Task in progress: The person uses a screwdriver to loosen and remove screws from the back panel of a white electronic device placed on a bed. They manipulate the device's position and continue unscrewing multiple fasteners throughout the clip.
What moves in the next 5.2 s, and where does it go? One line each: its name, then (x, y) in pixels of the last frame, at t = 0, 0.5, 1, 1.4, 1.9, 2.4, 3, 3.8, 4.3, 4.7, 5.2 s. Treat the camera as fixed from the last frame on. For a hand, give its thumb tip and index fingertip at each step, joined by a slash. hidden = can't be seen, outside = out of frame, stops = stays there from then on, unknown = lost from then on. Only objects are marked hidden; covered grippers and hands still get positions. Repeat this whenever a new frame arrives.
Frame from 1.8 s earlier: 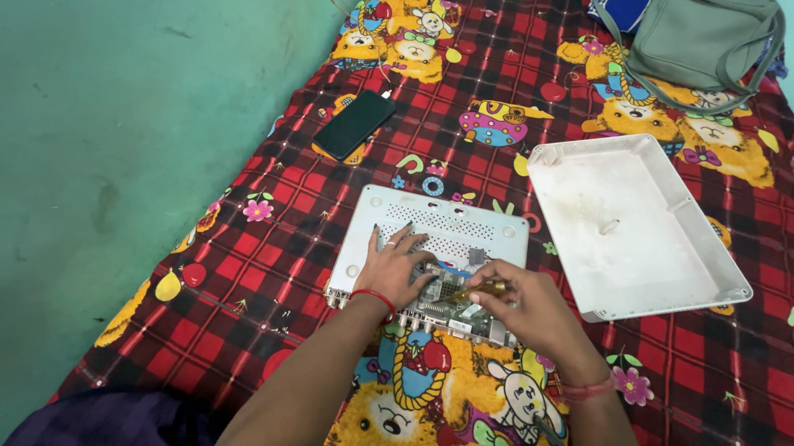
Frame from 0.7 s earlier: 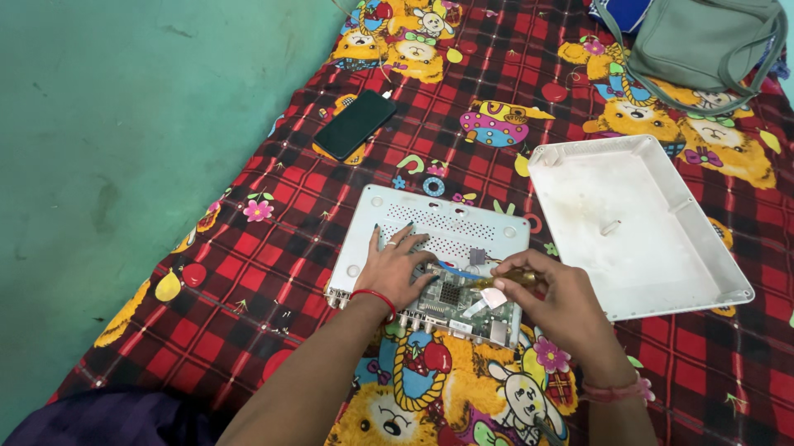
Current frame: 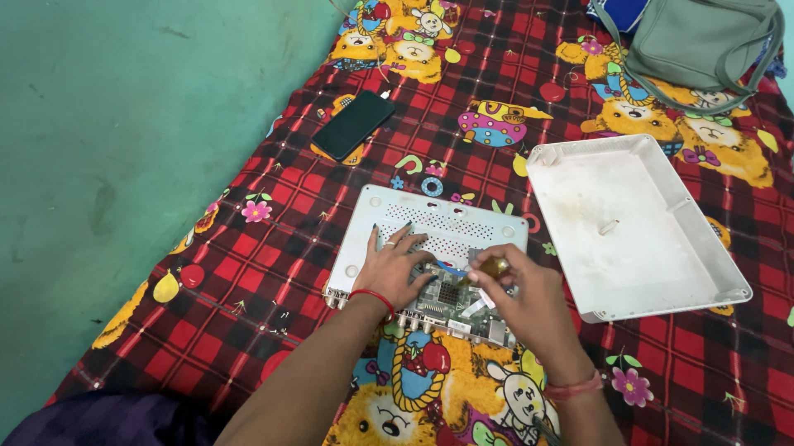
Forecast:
yellow-handled screwdriver: (486, 270) (512, 270) (508, 268) (505, 264) (498, 264) (501, 265) (496, 270) (473, 280) (471, 280) (473, 278) (546, 303)
left hand: (430, 279)/(432, 262) (430, 278)/(431, 262) (430, 278)/(431, 260) (429, 278)/(431, 258) (430, 277)/(431, 257) (430, 276)/(431, 257) (429, 276)/(431, 257) (429, 277)/(430, 258) (429, 277)/(429, 259) (429, 279)/(430, 259) (382, 243)/(368, 212)
right hand: (473, 274)/(479, 261) (502, 269)/(513, 257) (502, 268)/(510, 254) (499, 264)/(507, 251) (495, 264)/(497, 251) (497, 267)/(502, 253) (492, 271)/(497, 262) (463, 284)/(468, 269) (458, 284)/(463, 272) (463, 280)/(468, 265) (571, 245)/(552, 254)

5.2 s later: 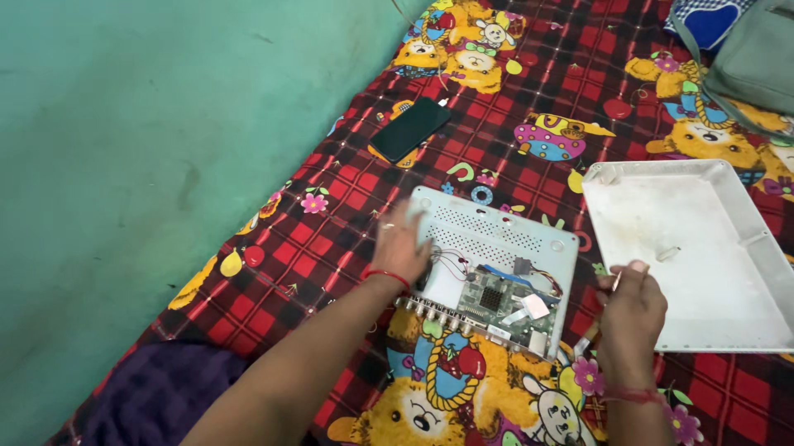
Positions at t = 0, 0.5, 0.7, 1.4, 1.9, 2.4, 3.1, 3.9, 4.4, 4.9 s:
yellow-handled screwdriver: (598, 322) (575, 336) (589, 320) (595, 317) (591, 317) (591, 315) (603, 308) (524, 274) stops
left hand: (432, 243)/(422, 212) (407, 245)/(389, 222) (401, 253)/(385, 223) (395, 252)/(377, 233) (385, 277)/(377, 264) (379, 272)/(378, 269) (386, 263)/(378, 266) (430, 276)/(415, 267) (430, 276)/(418, 274) (393, 246)/(381, 244)
right hand: (632, 265)/(610, 272) (610, 281)/(579, 287) (633, 285)/(604, 284) (650, 285)/(613, 284) (644, 287)/(609, 285) (646, 286)/(610, 285) (654, 264)/(616, 267) (554, 257)/(546, 258) stops

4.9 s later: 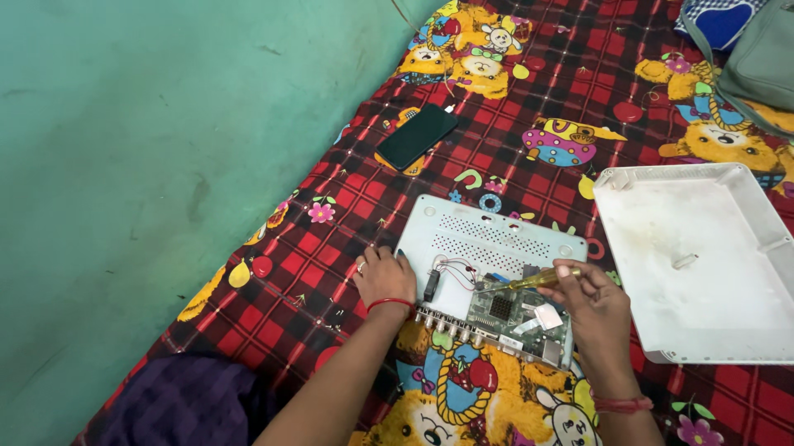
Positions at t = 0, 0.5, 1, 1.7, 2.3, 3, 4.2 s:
white electronic device with exposed circuit board: (488, 280) (487, 280) (493, 272) (502, 265) (485, 275) (488, 291) (473, 280)
yellow-handled screwdriver: (531, 281) (532, 281) (537, 271) (452, 291) (478, 299) (487, 289) (461, 266)
left hand: (401, 256)/(388, 255) (402, 251)/(389, 255) (401, 253)/(393, 254) (400, 267)/(388, 251) (405, 262)/(393, 261) (416, 274)/(406, 278) (431, 351)/(427, 281)
right hand: (563, 267)/(555, 264) (562, 267)/(554, 263) (570, 263)/(562, 257) (467, 303)/(467, 280) (494, 309)/(495, 289) (507, 297)/(511, 279) (464, 261)/(468, 243)

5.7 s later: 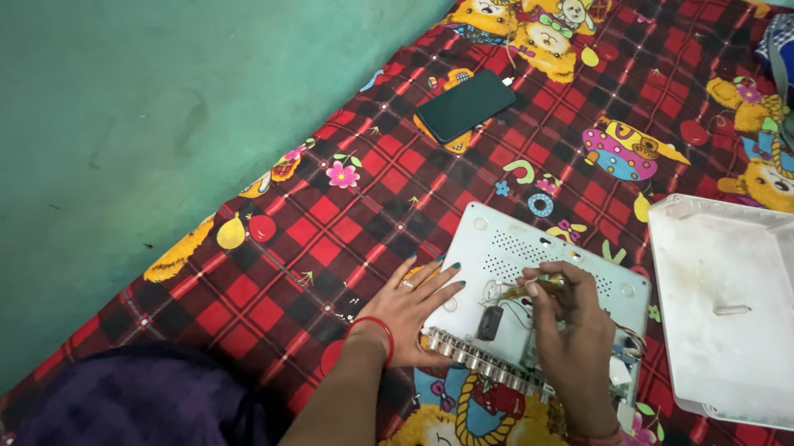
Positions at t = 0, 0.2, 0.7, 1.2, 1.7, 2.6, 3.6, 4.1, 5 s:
yellow-handled screwdriver: (527, 287) (526, 287) (523, 287) (518, 290) (519, 291) (515, 284) (522, 298) stops
right hand: (535, 287)/(547, 267) (537, 288)/(549, 268) (532, 285)/(544, 252) (526, 292)/(525, 264) (541, 277)/(530, 282) (560, 232)/(545, 278) (571, 266)/(536, 276) (584, 284)/(546, 298) (572, 267)/(550, 297)

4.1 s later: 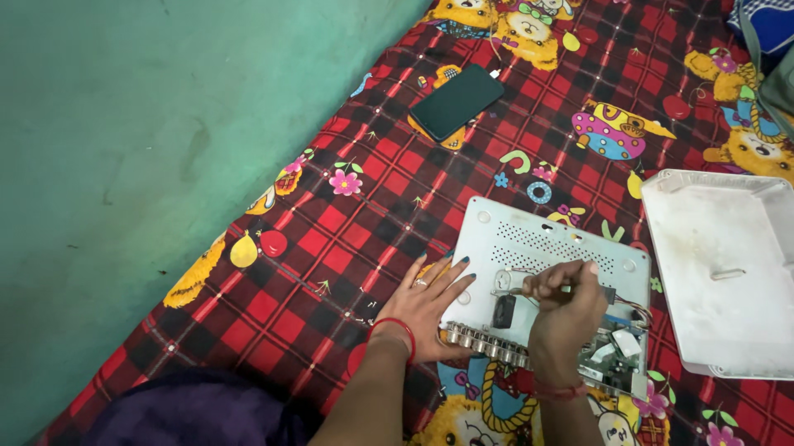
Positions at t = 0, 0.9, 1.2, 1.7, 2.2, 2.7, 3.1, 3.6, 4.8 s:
right hand: (598, 266)/(562, 283) (584, 251)/(565, 281) (594, 252)/(571, 277) (602, 275)/(571, 293) (581, 276)/(571, 288) (554, 274)/(569, 257) (569, 270)/(579, 254) (552, 271)/(572, 258) (557, 253)/(540, 256)

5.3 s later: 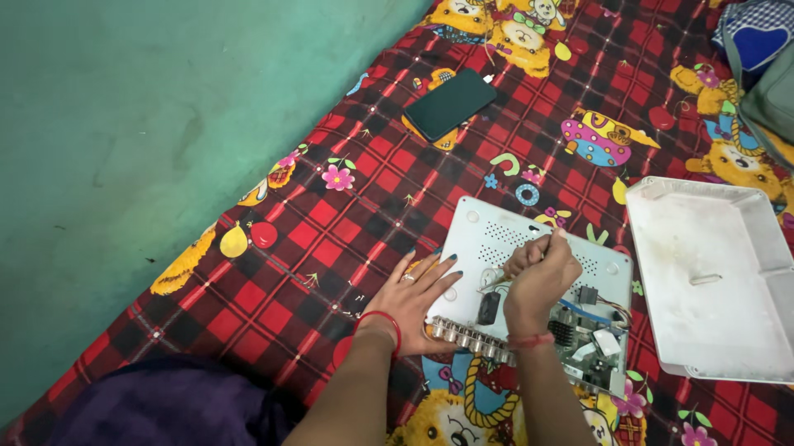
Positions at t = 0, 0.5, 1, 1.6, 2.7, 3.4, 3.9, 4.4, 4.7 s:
right hand: (563, 231)/(540, 262) (546, 226)/(543, 259) (549, 221)/(540, 253) (556, 223)/(536, 252) (533, 262)/(547, 241) (527, 267)/(544, 234) (523, 268)/(540, 237) (544, 250)/(528, 250) (533, 238)/(509, 258)

